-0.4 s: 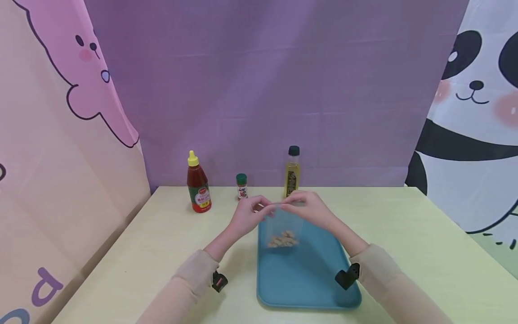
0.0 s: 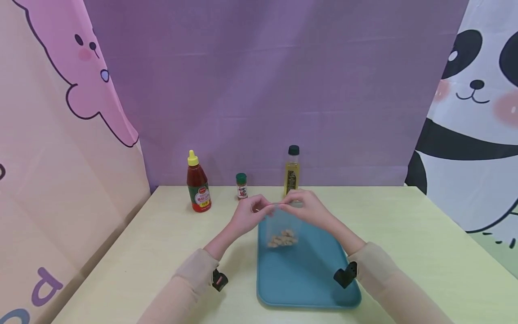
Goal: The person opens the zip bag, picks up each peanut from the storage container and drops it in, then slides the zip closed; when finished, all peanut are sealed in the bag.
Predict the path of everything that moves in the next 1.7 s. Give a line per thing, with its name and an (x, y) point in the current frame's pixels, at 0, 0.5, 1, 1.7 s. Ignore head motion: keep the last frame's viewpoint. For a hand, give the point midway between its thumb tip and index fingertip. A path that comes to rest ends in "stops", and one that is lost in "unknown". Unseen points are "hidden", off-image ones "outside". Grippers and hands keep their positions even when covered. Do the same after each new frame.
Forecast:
clear zip bag with peanuts: (282, 226) (283, 226) (283, 225) (239, 225)
left hand: (283, 206) (278, 208) (276, 207) (236, 205)
right hand: (288, 206) (298, 206) (305, 205) (265, 206)

